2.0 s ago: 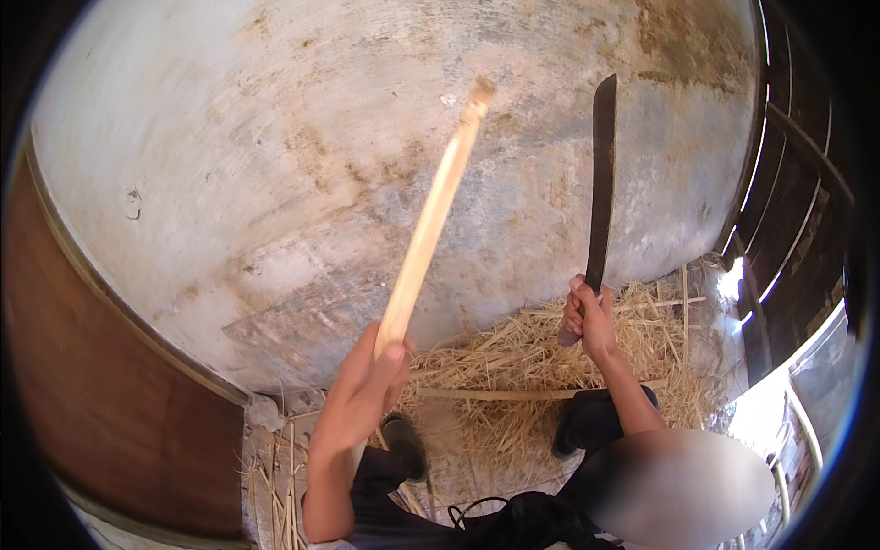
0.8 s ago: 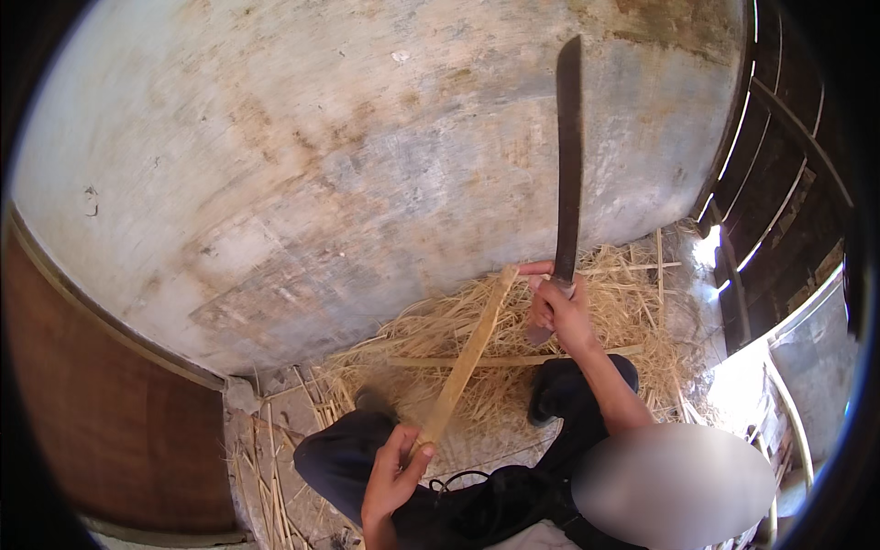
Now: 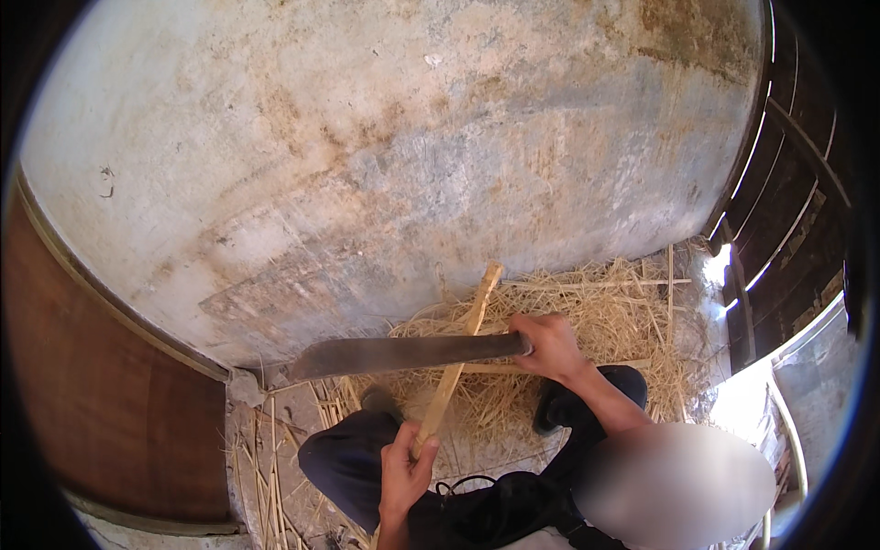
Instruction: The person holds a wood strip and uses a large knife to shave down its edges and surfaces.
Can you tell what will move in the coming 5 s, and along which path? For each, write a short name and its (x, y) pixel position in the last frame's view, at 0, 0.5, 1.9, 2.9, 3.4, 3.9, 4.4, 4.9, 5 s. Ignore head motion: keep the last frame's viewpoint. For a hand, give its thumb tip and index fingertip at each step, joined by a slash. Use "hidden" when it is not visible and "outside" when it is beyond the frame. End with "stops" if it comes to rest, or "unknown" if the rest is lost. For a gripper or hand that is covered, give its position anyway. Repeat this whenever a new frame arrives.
pale wood strip: (445, 385) (447, 389) (373, 529) (428, 447) (431, 444) (431, 443) (432, 442) (435, 442) (428, 446)
large dark machete: (410, 352) (415, 330) (470, 403) (457, 418) (451, 400) (461, 412) (464, 424) (464, 406) (453, 390)
left hand: (433, 437)/(429, 432) (431, 444)/(431, 440) (422, 458)/(415, 457) (428, 457)/(422, 455) stops
right hand: (515, 348)/(518, 335) (522, 338)/(518, 325) (478, 428)/(489, 440) (474, 444)/(489, 452) (470, 437)/(480, 445) (473, 443)/(483, 452) (472, 447)/(484, 453) (472, 438)/(481, 447) (467, 437)/(474, 445)

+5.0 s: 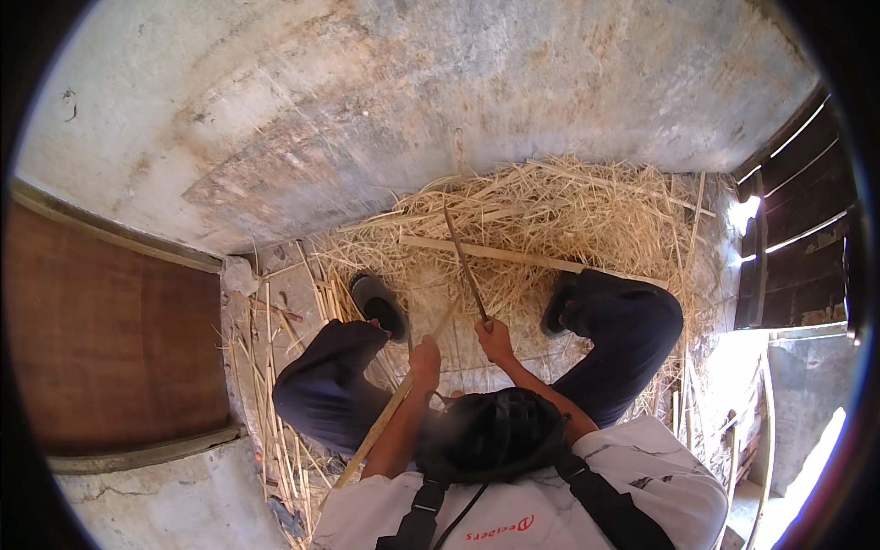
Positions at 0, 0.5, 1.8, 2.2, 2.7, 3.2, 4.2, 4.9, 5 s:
large dark machete: (467, 272) (481, 315) (478, 314) (476, 313) (462, 304) (471, 277) (397, 272) (401, 287) (400, 263)
left hand: (430, 342)/(428, 344) (434, 341)/(430, 342) (441, 344)/(437, 346) (445, 340)/(437, 344) (437, 345)/(434, 348) (439, 340)/(440, 345) (415, 357)/(419, 359) (430, 381)/(416, 368) (426, 380)/(415, 369)
right hand: (477, 328)/(483, 338) (480, 339)/(489, 343) (483, 348)/(491, 347) (485, 349)/(493, 347) (475, 342)/(480, 342) (480, 329)/(486, 329) (477, 316)/(485, 297) (525, 299)/(522, 279) (527, 293)/(524, 275)

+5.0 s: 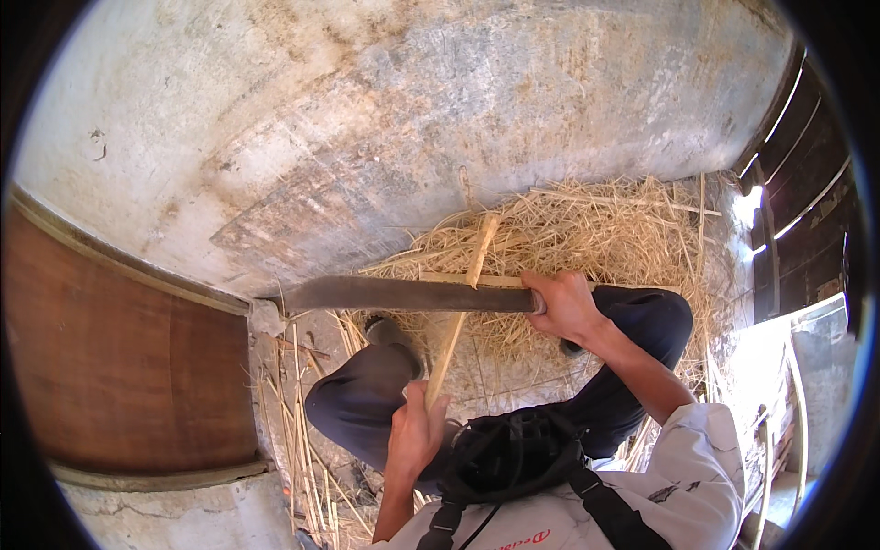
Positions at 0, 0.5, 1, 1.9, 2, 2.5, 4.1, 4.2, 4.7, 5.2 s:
pale wood strip: (445, 355) (450, 351) (451, 345) (456, 340) (455, 339) (453, 343) (469, 342) (464, 339) stops
large dark machete: (410, 294) (423, 320) (432, 256) (459, 212) (432, 254) (457, 218) (482, 187) (448, 227) (441, 250) (419, 304)
left hand: (442, 398)/(431, 389) (444, 395)/(434, 388) (445, 394)/(434, 388) (446, 394)/(435, 389) (445, 392)/(434, 387) (445, 398)/(434, 392) (460, 395)/(453, 392) (457, 394)/(453, 394) (453, 396)/(454, 395) (452, 389)/(445, 383)
right hand: (528, 310)/(523, 293) (535, 304)/(532, 291) (532, 293)/(528, 285) (524, 294)/(523, 283) (525, 299)/(523, 285) (532, 286)/(528, 272) (535, 302)/(544, 297) (532, 298)/(539, 291) (552, 280)/(551, 263) (538, 288)/(534, 273)

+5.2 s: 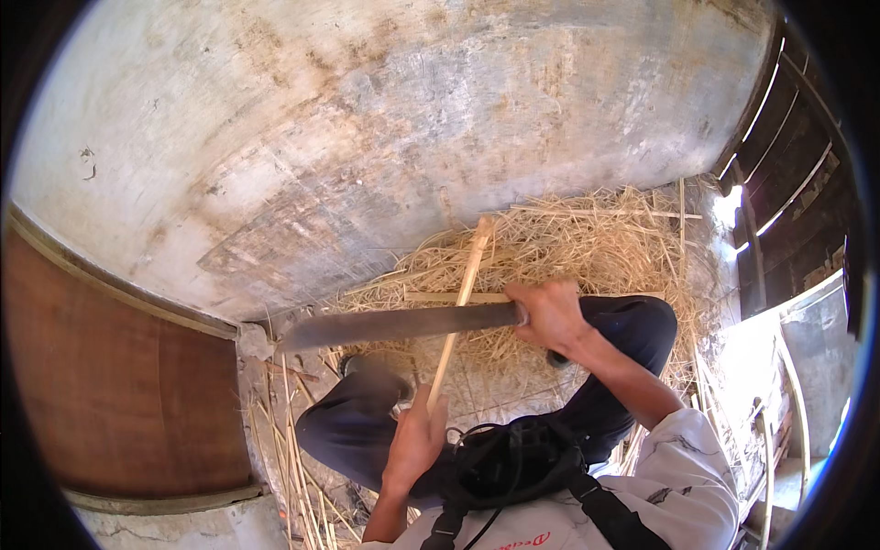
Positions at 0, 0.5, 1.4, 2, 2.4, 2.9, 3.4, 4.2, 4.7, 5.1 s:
pale wood strip: (445, 355) (446, 353) (455, 355) (429, 345) (425, 345) (450, 379) (455, 378) (454, 381) (456, 378) (461, 375)
large dark machete: (406, 323) (433, 256) (439, 216) (563, 172) (547, 204) (477, 335) (487, 365) (464, 341) (483, 362) (489, 364)
left hand: (442, 404)/(435, 398) (440, 406)/(435, 402) (439, 410)/(438, 430) (416, 405)/(426, 431) (426, 389)/(425, 398) (460, 389)/(445, 384) (458, 392)/(450, 389) (456, 391)/(452, 395) stops
right hand: (521, 302)/(516, 287) (532, 282)/(531, 272) (518, 323)/(534, 317) (575, 287)/(561, 294) (565, 287)/(555, 302) (491, 368)/(495, 373) (501, 388)/(512, 393) (490, 381)/(503, 388) (498, 388)/(508, 389) (498, 392)/(507, 391)

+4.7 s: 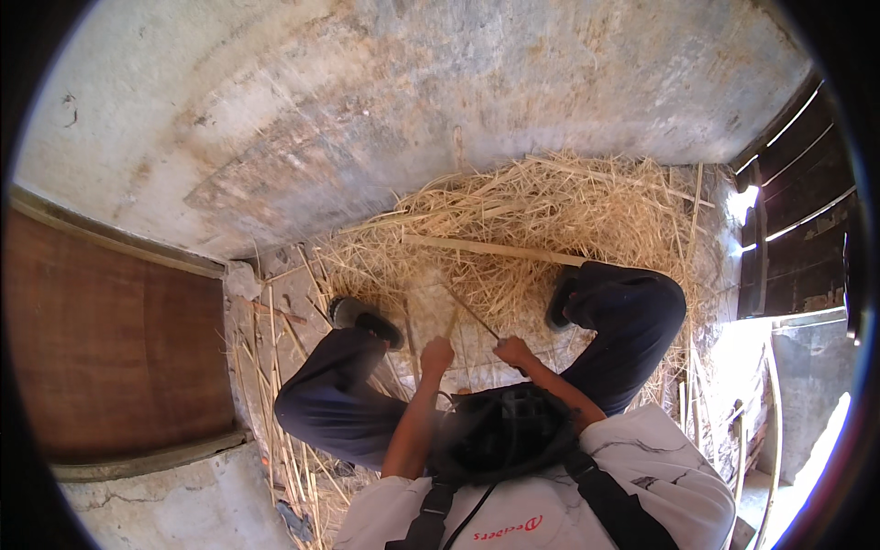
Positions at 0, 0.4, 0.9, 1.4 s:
large dark machete: (476, 318) (481, 320) (468, 319) (460, 310)

